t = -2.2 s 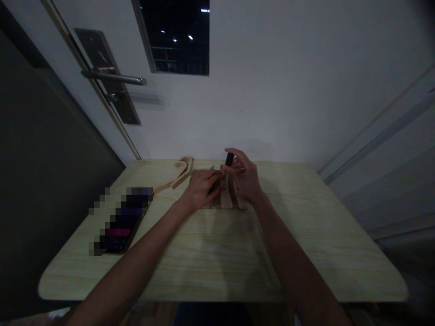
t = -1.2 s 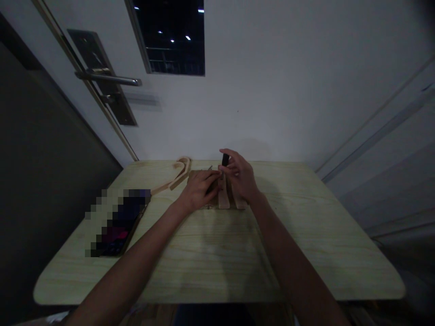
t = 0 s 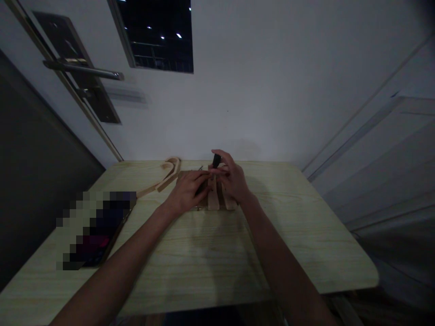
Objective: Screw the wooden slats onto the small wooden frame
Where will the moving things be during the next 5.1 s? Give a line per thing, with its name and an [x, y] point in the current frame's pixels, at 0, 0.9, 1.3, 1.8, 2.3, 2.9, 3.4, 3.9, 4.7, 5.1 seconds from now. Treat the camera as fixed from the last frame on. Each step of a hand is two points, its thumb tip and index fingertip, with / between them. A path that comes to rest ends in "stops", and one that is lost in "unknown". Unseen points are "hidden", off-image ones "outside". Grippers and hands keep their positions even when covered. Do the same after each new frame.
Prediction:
small black-handled screwdriver: [216, 162] [216, 161] [213, 163] [213, 161] [211, 157] [213, 159] [212, 156] [213, 158] [206, 158] [211, 160]
right hand: [211, 170]/[211, 150] [210, 169]/[214, 151] [207, 170]/[210, 164] [206, 168]/[210, 159] [211, 160]/[203, 146] [208, 157]/[217, 156] [203, 150]/[207, 152] [209, 155]/[201, 153] [209, 157]/[196, 153] [206, 158]/[212, 158]

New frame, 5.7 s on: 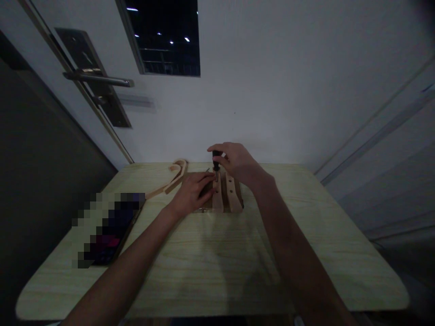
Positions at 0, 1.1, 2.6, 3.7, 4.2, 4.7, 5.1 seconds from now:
right hand: [215, 158]/[207, 154] [221, 163]/[213, 158] [213, 164]/[213, 160] [213, 160]/[221, 155] [216, 162]/[219, 162] [212, 161]/[213, 157] [217, 168]/[216, 163]

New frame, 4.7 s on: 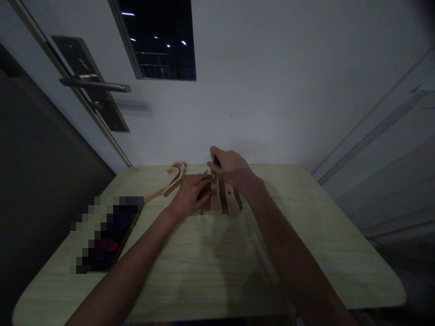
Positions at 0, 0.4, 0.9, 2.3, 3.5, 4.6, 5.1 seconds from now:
right hand: [209, 163]/[211, 159] [215, 171]/[214, 166] [212, 165]/[214, 165] [211, 160]/[213, 160] [214, 163]/[222, 161] [212, 159]/[220, 163] [211, 164]/[216, 166]

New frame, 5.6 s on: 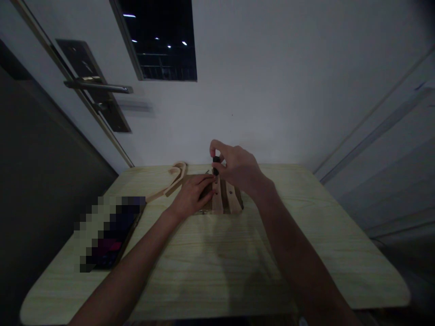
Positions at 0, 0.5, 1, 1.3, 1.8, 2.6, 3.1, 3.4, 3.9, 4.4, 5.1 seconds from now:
right hand: [217, 164]/[210, 157] [209, 162]/[209, 166] [211, 164]/[211, 167] [205, 165]/[212, 167] [206, 159]/[212, 166] [217, 161]/[217, 163] [216, 166]/[216, 168] [207, 160]/[219, 166] [214, 165]/[209, 149] [218, 160]/[208, 151] [211, 163]/[213, 160]

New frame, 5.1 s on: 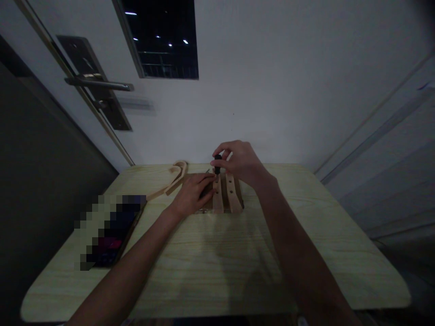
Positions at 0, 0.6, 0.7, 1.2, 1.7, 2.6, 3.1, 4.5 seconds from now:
right hand: [212, 161]/[214, 159] [213, 162]/[215, 157] [211, 163]/[209, 156] [211, 161]/[209, 165] [208, 161]/[215, 161] [210, 161]/[217, 161] [217, 163]/[203, 160] [210, 159]/[221, 164]

